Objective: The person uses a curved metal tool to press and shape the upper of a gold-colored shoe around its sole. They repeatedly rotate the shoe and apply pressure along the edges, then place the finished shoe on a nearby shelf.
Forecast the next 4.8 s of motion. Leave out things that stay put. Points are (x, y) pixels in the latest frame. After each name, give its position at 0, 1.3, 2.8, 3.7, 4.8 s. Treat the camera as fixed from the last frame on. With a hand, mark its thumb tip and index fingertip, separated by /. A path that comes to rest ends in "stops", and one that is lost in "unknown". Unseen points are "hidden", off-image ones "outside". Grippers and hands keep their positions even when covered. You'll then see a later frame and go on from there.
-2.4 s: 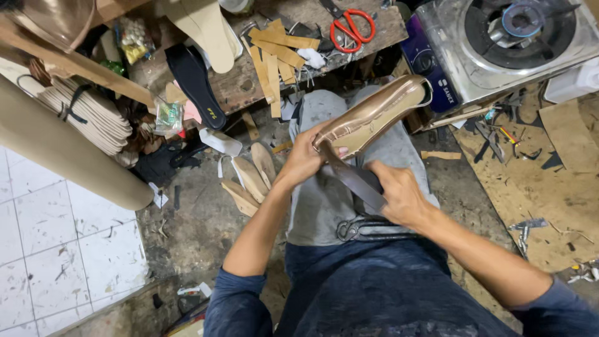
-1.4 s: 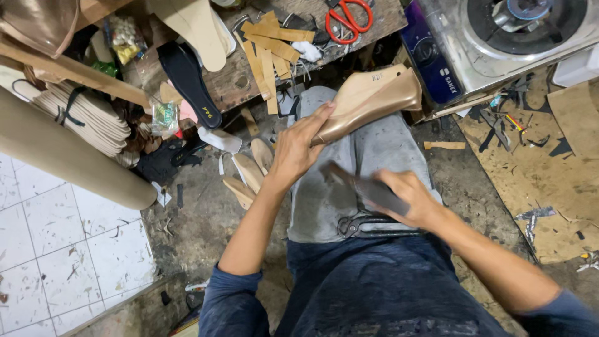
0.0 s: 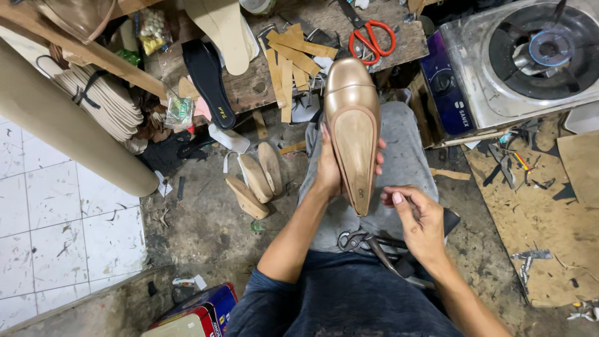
gold shoe on wooden last: (353, 131) (375, 144) outside hidden hidden
gold shoe on wooden last: hidden hidden hidden (480, 109) (374, 167)
left hand: (319, 125)/(375, 128) (393, 173)/(354, 88) (352, 165)/(354, 144) (373, 145)/(367, 119) (385, 166)/(370, 103)
right hand: (396, 196)/(386, 191) (396, 203)/(428, 124) (573, 68)/outside (520, 114)/(467, 107) (349, 254)/(351, 236)

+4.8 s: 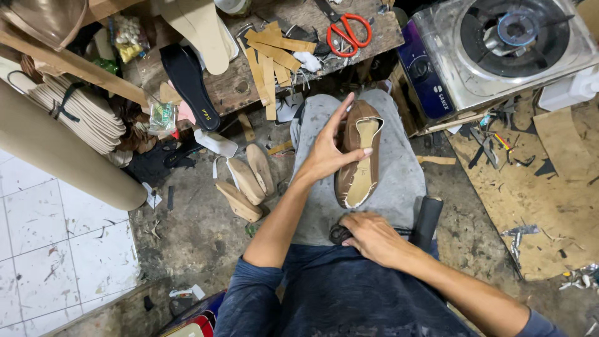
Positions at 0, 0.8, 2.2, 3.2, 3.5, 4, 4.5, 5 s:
gold shoe on wooden last: (359, 155) (360, 174) (358, 177) (363, 180) stops
metal pincers: (356, 234) (401, 185) (409, 147) (405, 144) (395, 149) (401, 151) (403, 146) (405, 146)
left hand: (369, 153)/(350, 93) (364, 114)/(378, 135) (366, 109)/(367, 130) (368, 114)/(369, 130) (371, 115)/(371, 132) (373, 117)/(373, 134) (369, 114)/(372, 132) (368, 114)/(372, 132)
right hand: (343, 244)/(343, 226) (396, 204)/(380, 194) (413, 165)/(419, 155) (424, 154)/(425, 149) (419, 169)/(412, 159) (423, 163)/(419, 153) (428, 157)/(424, 148) (412, 150)/(411, 156)

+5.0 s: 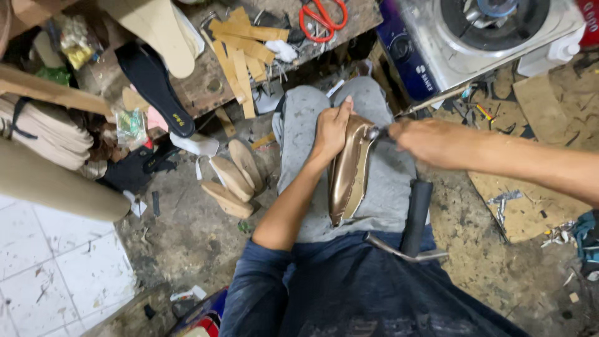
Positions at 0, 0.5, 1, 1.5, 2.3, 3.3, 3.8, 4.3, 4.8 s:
gold shoe on wooden last: (349, 168) (346, 165) (336, 124) (333, 134) (319, 157) (309, 164) (305, 166) stops
metal pincers: (390, 131) (385, 130) (375, 139) (359, 151) (342, 172) (325, 185) (324, 186) (324, 188) (317, 191)
left hand: (350, 99)/(355, 117) (343, 91)/(356, 113) (310, 63)/(341, 93) (311, 80)/(332, 112) (275, 110)/(302, 138) (254, 130)/(281, 155) (248, 133)/(275, 159) (248, 140)/(273, 164) (251, 141)/(275, 165)
right hand: (398, 134)/(397, 140) (387, 155)/(392, 147) (405, 169)/(391, 148) (385, 174)/(383, 161) (365, 189)/(363, 181) (329, 203)/(341, 194) (328, 206)/(335, 194) (330, 205)/(333, 197) (334, 209)/(338, 201)

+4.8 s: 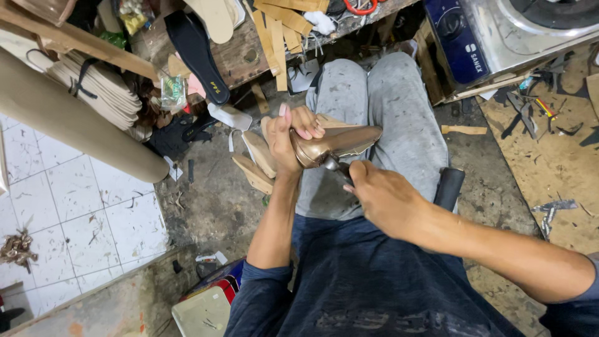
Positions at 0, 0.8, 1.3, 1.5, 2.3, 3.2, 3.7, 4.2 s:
gold shoe on wooden last: (335, 143) (323, 131) (383, 100) (384, 103) (366, 102) (376, 100) stops
curved metal hammer with black handle: (445, 199) (445, 199) (439, 239) (490, 221) (397, 121) (373, 117) (436, 161) (357, 129)
metal pincers: (343, 169) (346, 204) (363, 215) stops
left hand: (282, 110)/(303, 137) (247, 96)/(270, 118) (301, 69)/(316, 80) (304, 74)/(321, 88) (296, 77)/(315, 90) (299, 79)/(315, 90) (300, 77)/(317, 86) (301, 75)/(319, 81)
right hand: (358, 189)/(363, 180) (346, 223)/(354, 210) (467, 227)/(443, 217) (499, 228)/(473, 199) (370, 133)/(374, 118) (362, 133)/(367, 121) (385, 155)/(384, 145) (383, 136)/(379, 114)

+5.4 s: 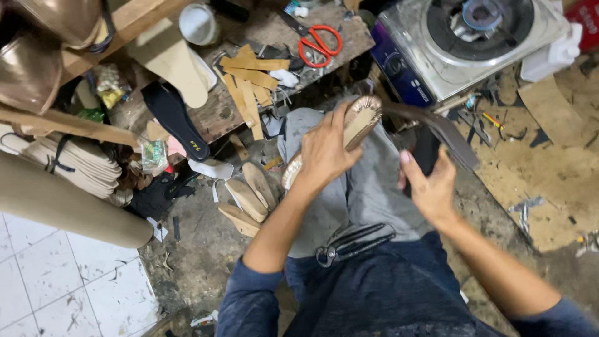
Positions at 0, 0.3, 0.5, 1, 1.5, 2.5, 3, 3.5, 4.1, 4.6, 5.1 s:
gold shoe on wooden last: (339, 139) (337, 141) (336, 143) (337, 145) (332, 145) (333, 146) (358, 139) (360, 139) (357, 140) (337, 101) (344, 135)
curved metal hammer with black handle: (429, 142) (550, 198) (401, 143) (434, 149) (385, 136) (389, 158) (446, 161) (437, 138) (431, 156) (445, 159) (433, 190)
left hand: (358, 147)/(345, 101) (356, 148)/(341, 114) (355, 149)/(340, 113) (356, 152)/(340, 117) (356, 152)/(340, 114) (357, 156)/(338, 115) (368, 158)/(374, 113) (366, 161)/(370, 116) (364, 160)/(365, 116) (355, 128)/(341, 80) (365, 158)/(329, 106)
right hand: (403, 151)/(405, 151) (525, 219)/(482, 172) (391, 157)/(395, 143) (402, 155)/(407, 137) (383, 156)/(394, 144) (382, 170)/(390, 163) (416, 169)/(420, 154) (420, 150)/(426, 152) (419, 161)/(414, 173) (428, 175)/(431, 176) (421, 213)/(427, 190)

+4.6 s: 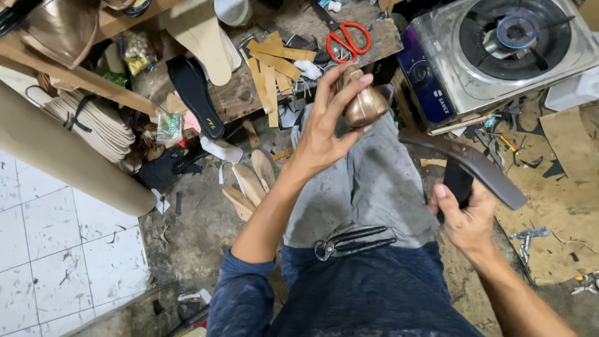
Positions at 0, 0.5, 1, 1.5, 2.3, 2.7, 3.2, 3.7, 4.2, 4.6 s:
gold shoe on wooden last: (361, 99) (363, 133) (359, 149) (355, 157) (313, 133) (304, 143) (313, 147) (343, 153) (338, 149) (320, 105)
curved metal hammer with black handle: (459, 172) (441, 200) (484, 197) (460, 164) (351, 174) (483, 200) (364, 163) (409, 252) (419, 237) (419, 237)
metal pincers: (351, 242) (351, 242) (351, 242) (351, 242) (351, 242) (351, 242) (351, 242) (351, 242) (341, 247) (361, 193)
left hand: (374, 128)/(369, 78) (379, 159)/(353, 102) (380, 178)/(346, 120) (373, 188)/(341, 133) (311, 153)/(284, 119) (252, 135)/(256, 129) (279, 139)/(280, 133) (288, 149)/(283, 134) (382, 165)/(379, 133) (329, 97)/(314, 72)
right hand: (438, 186)/(441, 188) (427, 222)/(436, 200) (438, 206)/(438, 187) (442, 183)/(434, 186) (345, 180)/(353, 169) (557, 231)/(463, 195) (355, 186)/(356, 191) (413, 230)/(421, 223) (340, 265)/(342, 250) (350, 195)/(348, 189)

